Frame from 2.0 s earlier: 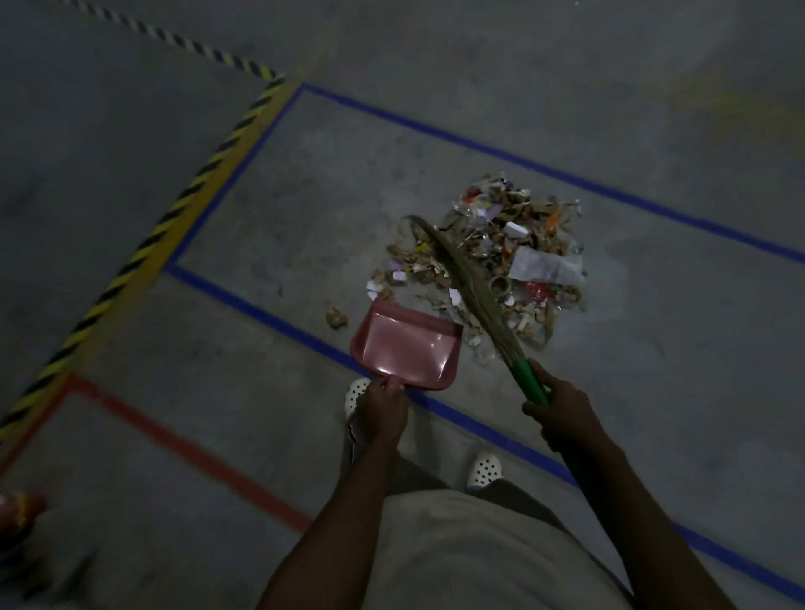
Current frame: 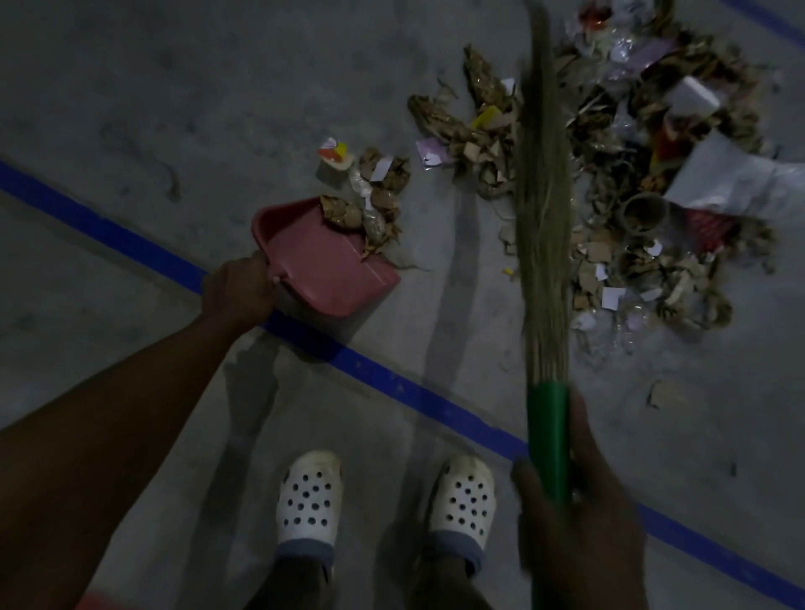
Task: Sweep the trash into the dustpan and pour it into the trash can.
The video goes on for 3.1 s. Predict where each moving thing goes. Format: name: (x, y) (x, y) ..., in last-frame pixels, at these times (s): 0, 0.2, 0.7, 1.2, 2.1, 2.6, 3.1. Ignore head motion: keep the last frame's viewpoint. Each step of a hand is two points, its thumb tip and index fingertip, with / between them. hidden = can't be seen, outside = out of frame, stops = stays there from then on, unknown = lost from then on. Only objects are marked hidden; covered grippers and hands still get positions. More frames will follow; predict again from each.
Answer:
pink plastic dustpan: (324, 258) (330, 243) (306, 237) (231, 233) (273, 193) (273, 193) (285, 207)
grass broom with green handle: (546, 340) (523, 263) (458, 331) (444, 277) (428, 266) (349, 294) (444, 312)
clump of crumpled brown paper scraps: (440, 145) (429, 157) (357, 176) (336, 178) (326, 172) (323, 162) (309, 199)
left hand: (271, 286)/(261, 275) (277, 268)/(268, 255) (254, 276)/(247, 267) (171, 284)/(164, 262) (214, 204)/(216, 192) (223, 206)/(222, 193) (233, 232)/(234, 216)
right hand: (511, 417)/(571, 349) (503, 336)/(536, 286) (440, 452)/(487, 368) (428, 342)/(460, 298) (413, 332)/(446, 288) (353, 384)/(374, 316) (421, 409)/(457, 335)

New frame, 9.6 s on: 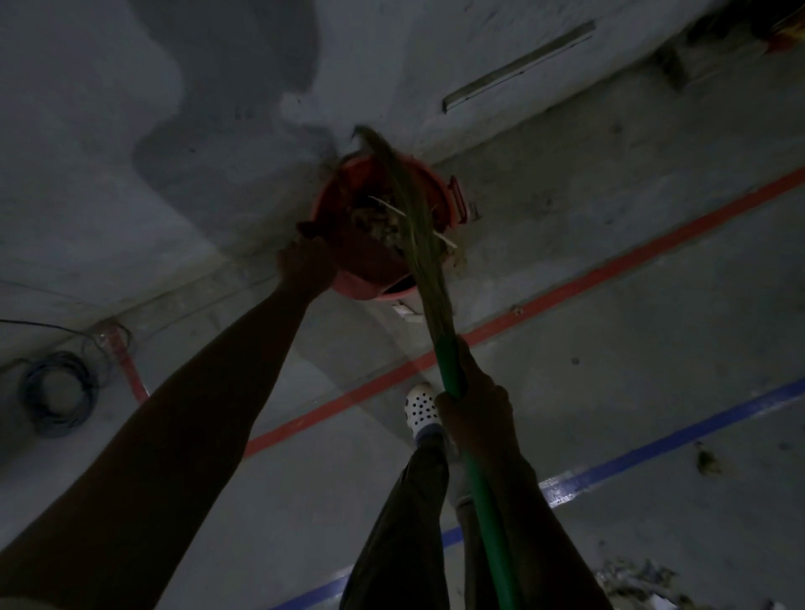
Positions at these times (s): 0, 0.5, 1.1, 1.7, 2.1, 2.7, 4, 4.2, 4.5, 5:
pink plastic dustpan: (362, 252) (347, 274) (345, 310) (329, 310) (281, 336) (281, 363) (209, 437) (227, 429) (248, 425) (305, 401)
grass broom with green handle: (439, 321) (430, 332) (430, 351) (444, 373) (356, 381) (347, 436) (239, 504) (285, 478) (300, 497) (372, 460)
left hand: (324, 255)/(307, 239) (320, 283)/(302, 266) (318, 329)/(304, 314) (304, 347)/(290, 328) (269, 382)/(261, 365) (269, 413)/(264, 389) (193, 490)/(188, 468) (199, 484)/(199, 461) (220, 477)/(221, 460) (270, 437)/(269, 421)
right hand: (444, 391)/(468, 332) (429, 403)/(452, 350) (421, 419)/(422, 392) (436, 455)/(467, 390) (363, 459)/(362, 426) (341, 513)/(346, 508) (234, 583)/(266, 508) (274, 549)/(310, 484) (292, 579)/(317, 519) (334, 498)/(370, 469)

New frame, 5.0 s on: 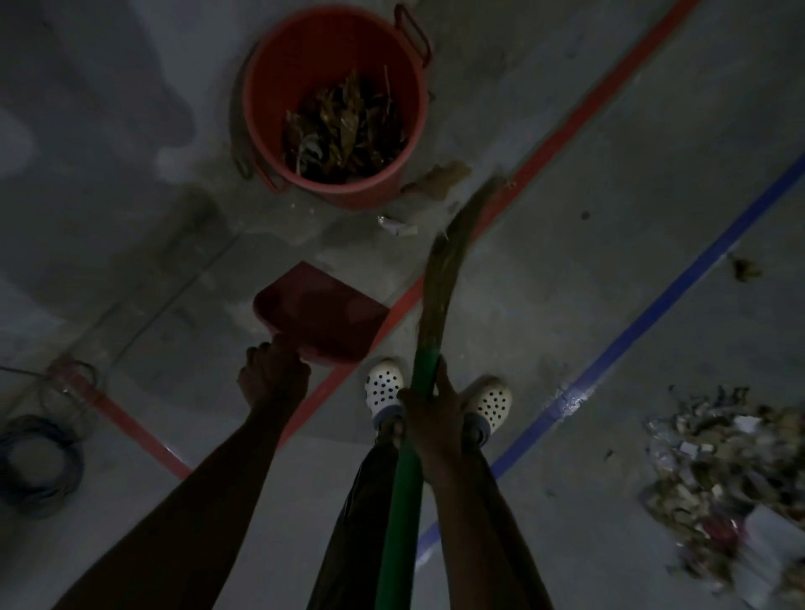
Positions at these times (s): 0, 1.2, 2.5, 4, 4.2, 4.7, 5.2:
pink plastic dustpan: (321, 314) (370, 290) (476, 284) (767, 335) (764, 282) outside outside
grass broom with green handle: (429, 340) (490, 297) (615, 363) outside outside outside outside
pile of cardboard and plastic scraps: (729, 491) (729, 491) (729, 491) (729, 491) (729, 491) outside (767, 498)
left hand: (295, 367)/(287, 351) (335, 337)/(328, 320) (432, 314)/(434, 296) (720, 347)/(722, 330) (724, 292)/(725, 279) (786, 174)/(794, 164) outside
right hand: (401, 396)/(429, 354) (452, 322)/(475, 308) (577, 365)/(583, 366) (796, 428)/(796, 417) outside/(793, 335) outside outside

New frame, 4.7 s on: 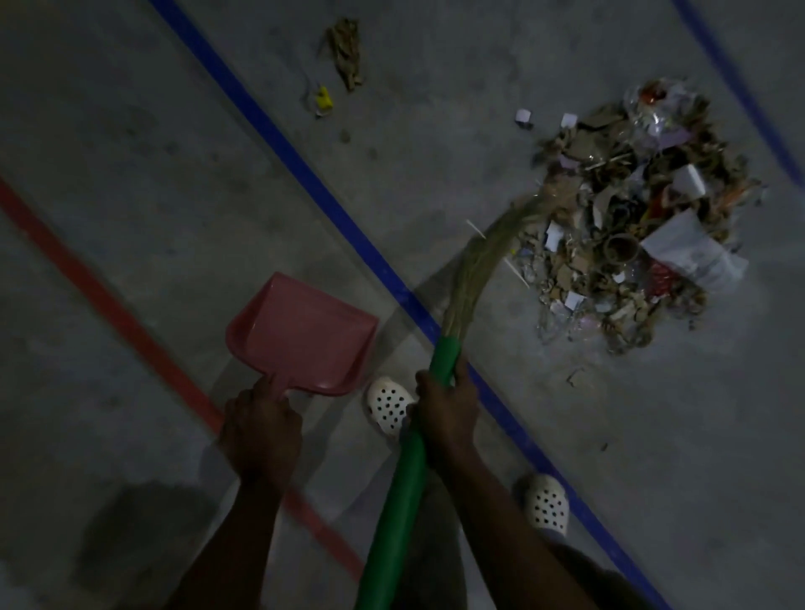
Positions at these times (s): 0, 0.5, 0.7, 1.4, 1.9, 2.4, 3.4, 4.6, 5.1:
pink plastic dustpan: (302, 336) (222, 271) (212, 216) outside (221, 2) outside outside outside outside
grass broom with green handle: (453, 327) (305, 251) (291, 173) (281, 1) (360, 25) (296, 58) (514, 58) outside outside
pile of cardboard and plastic scraps: (635, 211) (631, 213) (631, 213) (631, 213) (631, 213) (631, 213) (728, 12) outside outside
left hand: (282, 410)/(271, 385) (212, 336)/(200, 319) (198, 277)/(185, 258) (139, 31)/(132, 18) (163, 19)/(161, 13) outside outside outside outside
right hand: (418, 374)/(453, 347) (309, 303)/(335, 258) (289, 210)/(313, 185) (225, 45)/(279, 39) (321, 37)/(342, 62) (262, 80)/(286, 88) (460, 60)/(482, 79) outside outside

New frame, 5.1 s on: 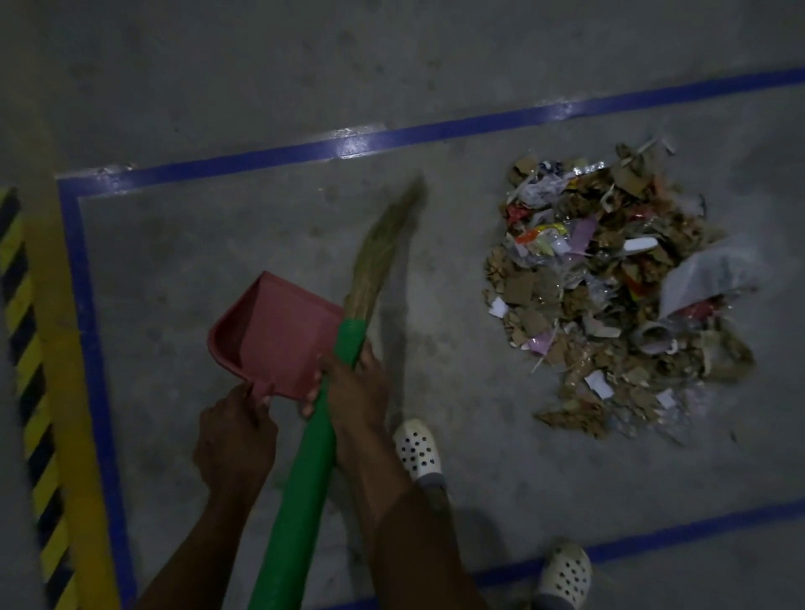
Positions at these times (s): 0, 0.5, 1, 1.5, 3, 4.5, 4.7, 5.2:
pink plastic dustpan: (279, 337) (416, 392) (585, 528) (595, 531) (706, 594) (647, 576) (600, 530) hidden
grass broom with green handle: (356, 311) (568, 414) (780, 604) (753, 594) outside outside outside (631, 513)
pile of cardboard and plastic scraps: (610, 289) (643, 301) (600, 282) (600, 282) (600, 282) (600, 282) (600, 282) (597, 297)
left hand: (261, 416)/(249, 395) (370, 465)/(370, 438) (551, 608)/(534, 574) (555, 575)/(554, 545) outside/(665, 605) outside/(608, 589) (561, 572)/(563, 548) unknown
right hand: (319, 362)/(326, 338) (548, 485)/(580, 434) outside outside/(721, 600) outside outside outside (595, 530)/(628, 530)

